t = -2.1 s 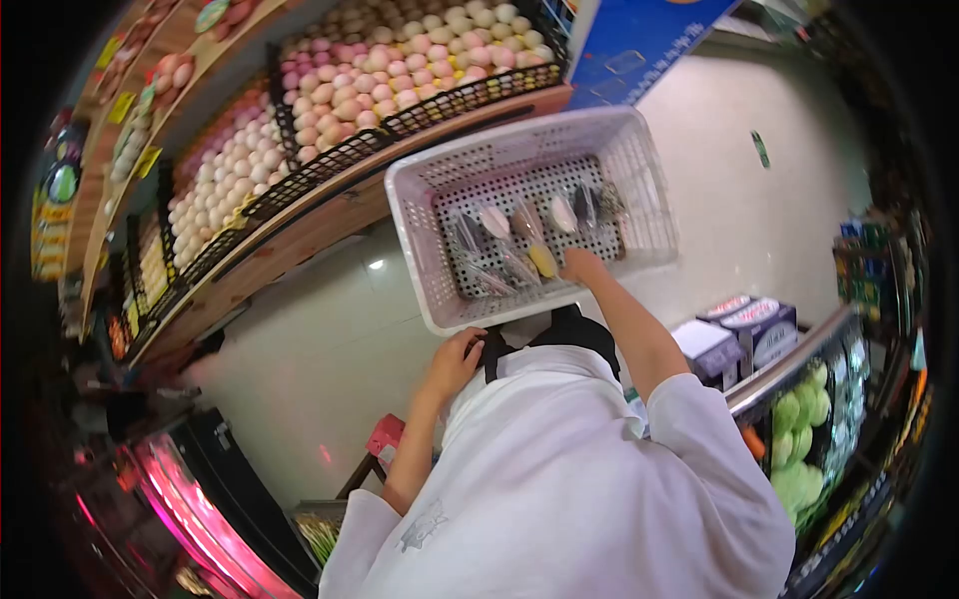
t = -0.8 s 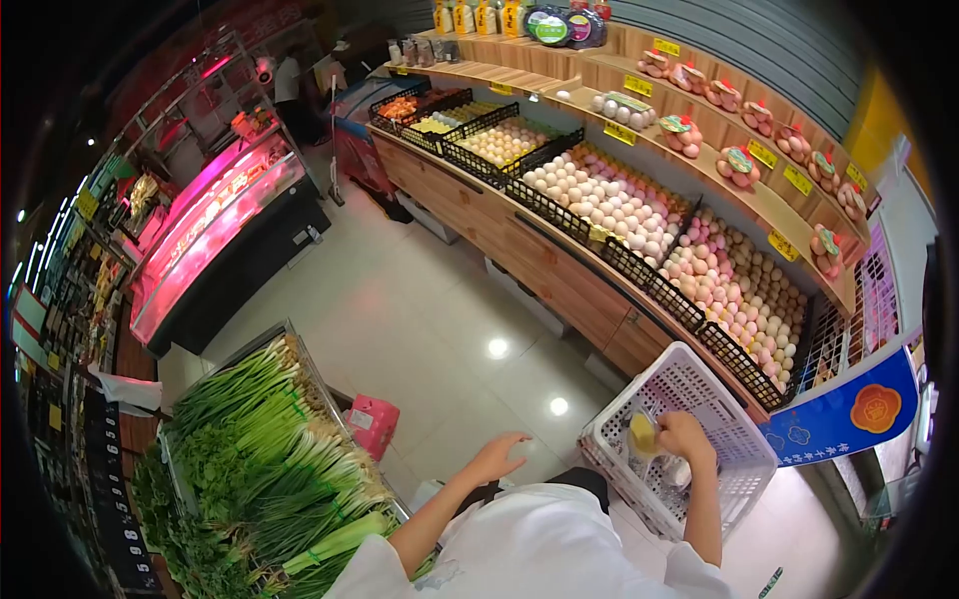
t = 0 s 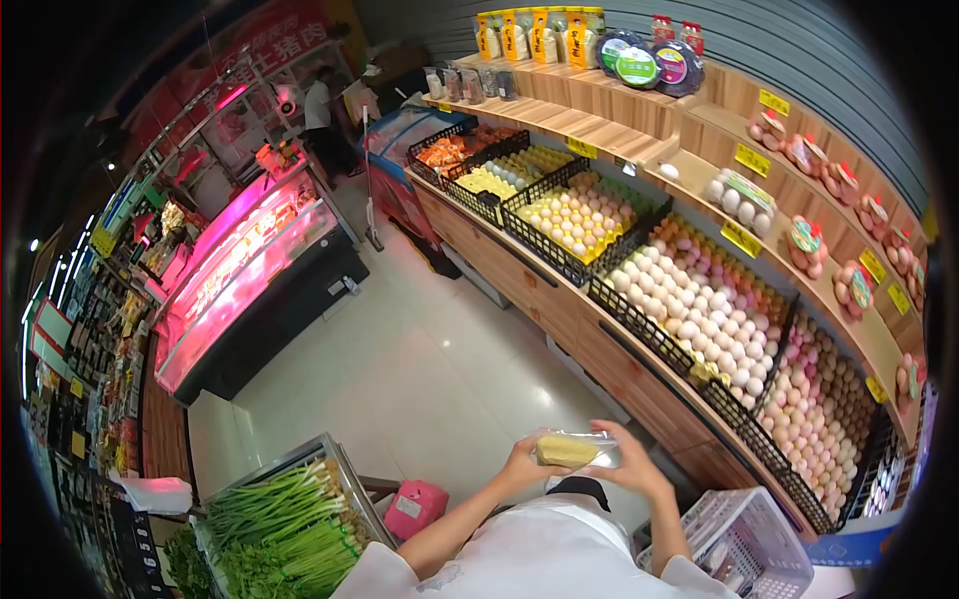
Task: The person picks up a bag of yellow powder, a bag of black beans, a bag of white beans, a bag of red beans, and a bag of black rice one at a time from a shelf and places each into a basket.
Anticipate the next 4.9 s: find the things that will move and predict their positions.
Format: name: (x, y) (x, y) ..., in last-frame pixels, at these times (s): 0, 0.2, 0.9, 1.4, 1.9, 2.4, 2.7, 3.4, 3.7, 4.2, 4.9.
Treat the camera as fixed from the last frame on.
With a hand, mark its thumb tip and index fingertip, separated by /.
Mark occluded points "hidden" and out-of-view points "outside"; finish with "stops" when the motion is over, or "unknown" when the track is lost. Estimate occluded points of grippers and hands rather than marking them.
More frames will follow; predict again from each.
clear bag of yellow grain: (571, 449) (534, 401) (470, 194) (508, 95) (504, 92) (494, 90) stops
left hand: (567, 470)/(561, 441) (539, 425)/(529, 398) (407, 277)/(408, 279) (389, 297)/(392, 296) (377, 259)/(379, 261) (381, 226)/(384, 229) (394, 222)/(396, 226) (422, 281)/(430, 287) (425, 304)/(440, 312) (483, 382)/(489, 380) (563, 468)/(563, 463)
right hand: (587, 473)/(598, 426) (535, 416)/(545, 385) (468, 199)/(479, 191) (502, 98)/(515, 98) (502, 94)/(511, 93) (479, 105)/(494, 100) (448, 201)/(454, 202) (382, 336)/(386, 342) (381, 335)/(386, 339) (424, 429)/(425, 435) (497, 564)/(499, 565)

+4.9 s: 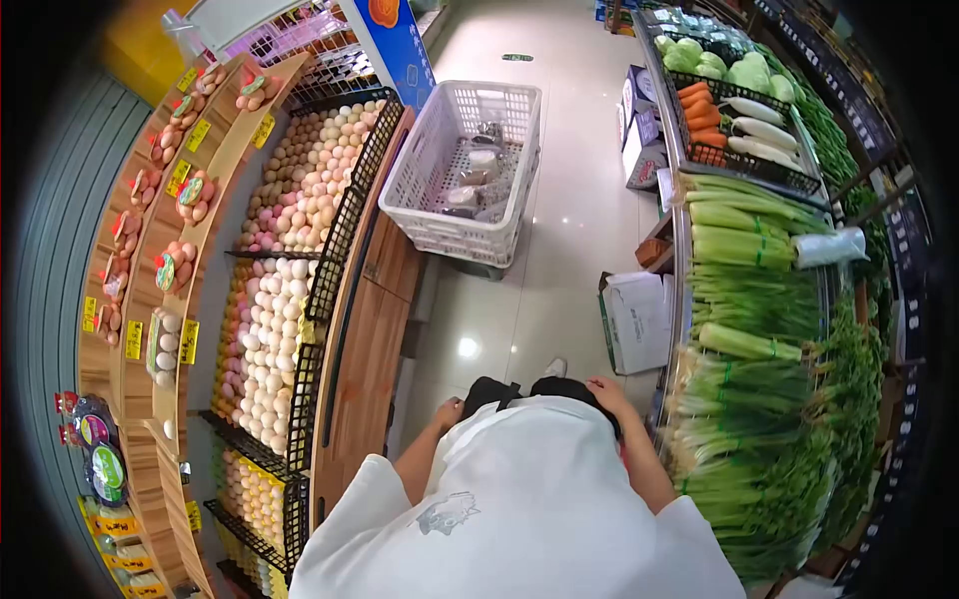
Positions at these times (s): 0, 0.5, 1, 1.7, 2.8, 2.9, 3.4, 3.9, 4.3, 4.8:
clear bag of gray speckled grain: (493, 192) (493, 192) (491, 183) (493, 193) (484, 370) (451, 398) (402, 528) outside (184, 576) (174, 564)
left hand: (463, 401)/(461, 403) (496, 379)/(491, 373) (538, 297)/(537, 310) (602, 233)/(609, 231) (512, 358)/(479, 386) (484, 391)/(461, 417) (410, 522)/(403, 536) outside outside outside
right hand: (586, 384)/(587, 380) (568, 216)/(568, 212) (499, 164)/(498, 160) (497, 180)/(497, 182) (477, 338)/(454, 358) (428, 371)/(386, 406) (396, 534)/(373, 534) outside/(267, 598) (188, 585)/(178, 570) (176, 571)/(169, 556)

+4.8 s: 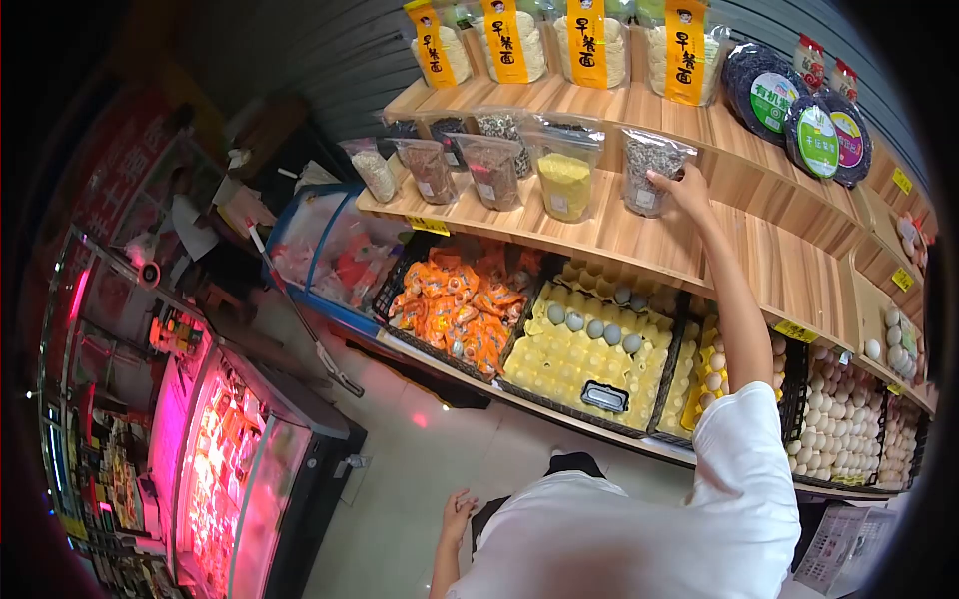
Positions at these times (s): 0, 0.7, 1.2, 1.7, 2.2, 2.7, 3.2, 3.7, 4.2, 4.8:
left hand: (471, 501)/(468, 491) (424, 443)/(428, 444) (518, 465)/(519, 465) (598, 576)/(613, 566) outside/(674, 595) (726, 598)/(723, 591) outside outside outside unknown
right hand: (651, 175)/(668, 168) (704, 395)/(727, 397) (540, 566)/(547, 569) outside outside outside unknown

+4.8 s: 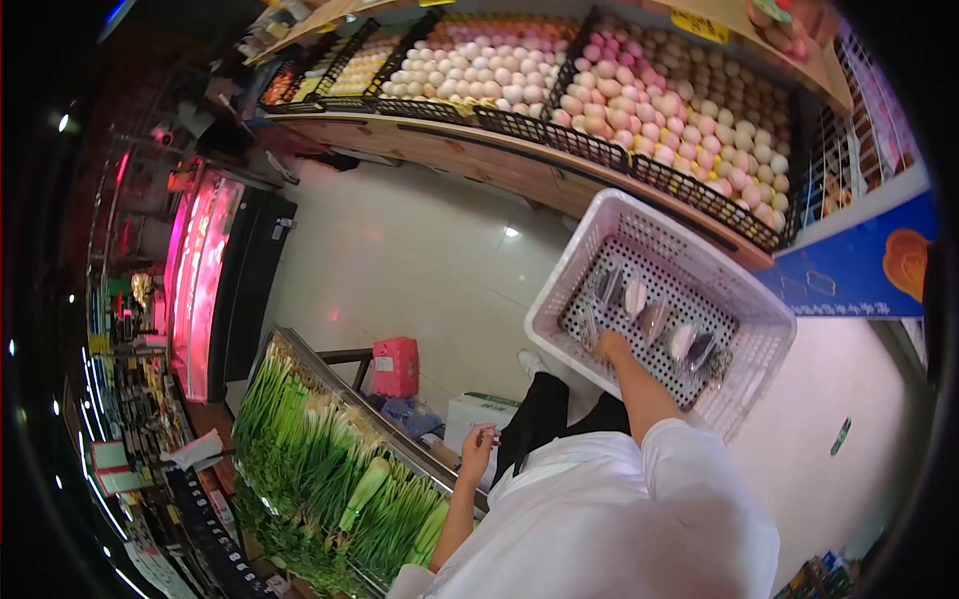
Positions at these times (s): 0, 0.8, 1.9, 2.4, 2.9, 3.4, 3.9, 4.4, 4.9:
clear bag of mixed beans: (592, 335) (542, 310) (292, 211) (262, 143) (278, 37) (294, 17) stops
left hand: (491, 433)/(495, 426) (388, 374)/(390, 366) (292, 219)/(291, 211) (256, 172)/(255, 163) (275, 196)/(279, 195) (272, 198)/(275, 198) (275, 173)/(277, 173) (289, 159)/(293, 163) (308, 179)/(315, 177)
right hand: (592, 352)/(602, 337) (546, 306)/(553, 304) (286, 219)/(298, 200) (254, 148)/(264, 133) (268, 42)/(279, 32) (284, 21)/(296, 10) (267, 49)/(272, 42) (292, 189)/(301, 198) (285, 234)/(291, 237)

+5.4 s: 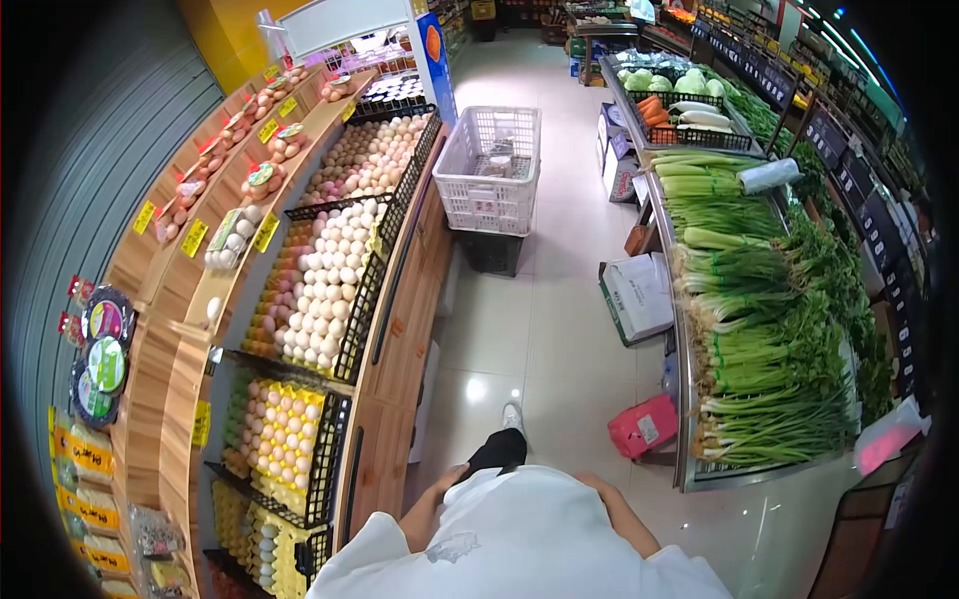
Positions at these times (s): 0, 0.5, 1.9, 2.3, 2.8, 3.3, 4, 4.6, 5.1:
clear bag of mixed beans: hidden hidden (505, 103) (500, 123) (498, 134) (499, 112) (560, 132) (519, 205) (450, 351)
left hand: (470, 463)/(475, 471) (479, 359)/(477, 368) (557, 145)/(556, 151) (547, 132)/(544, 138) (572, 121)/(569, 126) (578, 129)/(573, 135) (570, 151)/(554, 162) (538, 212)/(524, 234) (476, 344)/(454, 369)
right hand: (565, 488)/(564, 486) (589, 364)/(592, 364) (541, 107)/(540, 107) (511, 132)/(510, 134) (505, 143)/(501, 144) (504, 114)/(498, 114) (550, 112)/(546, 116) (521, 178)/(498, 204) (457, 324)/(429, 343)

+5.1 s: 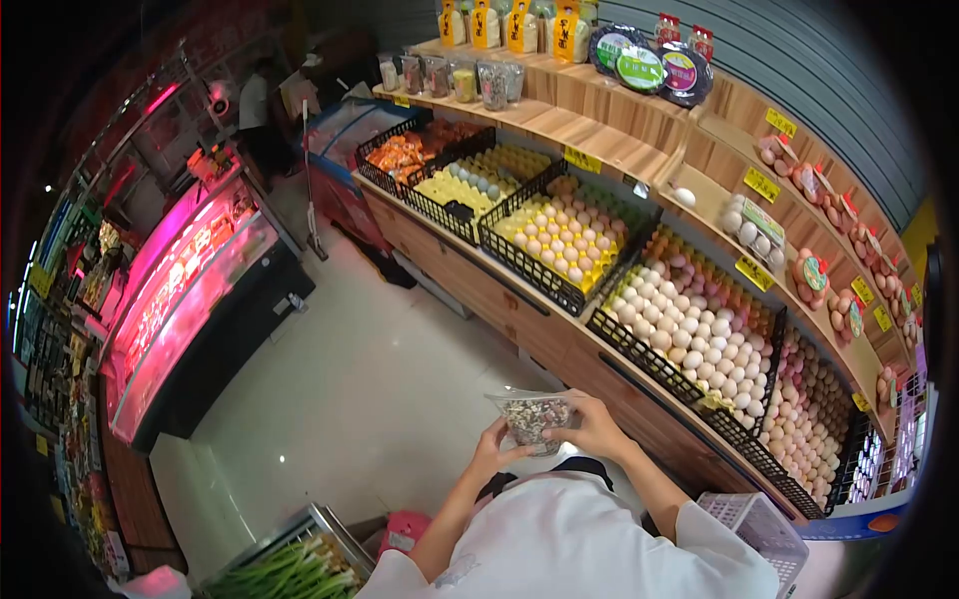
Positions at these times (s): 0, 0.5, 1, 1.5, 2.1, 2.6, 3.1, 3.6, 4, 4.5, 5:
clear bag of mixed beans: (535, 419) (587, 145) (555, 96) (546, 89) (545, 90) (545, 90) (545, 90) hidden hidden hidden hidden
left hand: (532, 447)/(525, 416) (434, 358)/(438, 362) (372, 353)/(372, 360) (369, 288)/(369, 292) (396, 269)/(395, 274) (447, 342)/(457, 343) (504, 418)/(504, 417) (582, 481)/(575, 474) (595, 588)/(597, 584) outside outside
right hand: (548, 437)/(547, 402) (584, 145)/(595, 140) (552, 93)/(564, 91) (542, 83)/(562, 83) (471, 348)/(481, 361) (396, 427)/(398, 433) (424, 483)/(427, 478) (499, 572)/(500, 575) outside outside outside

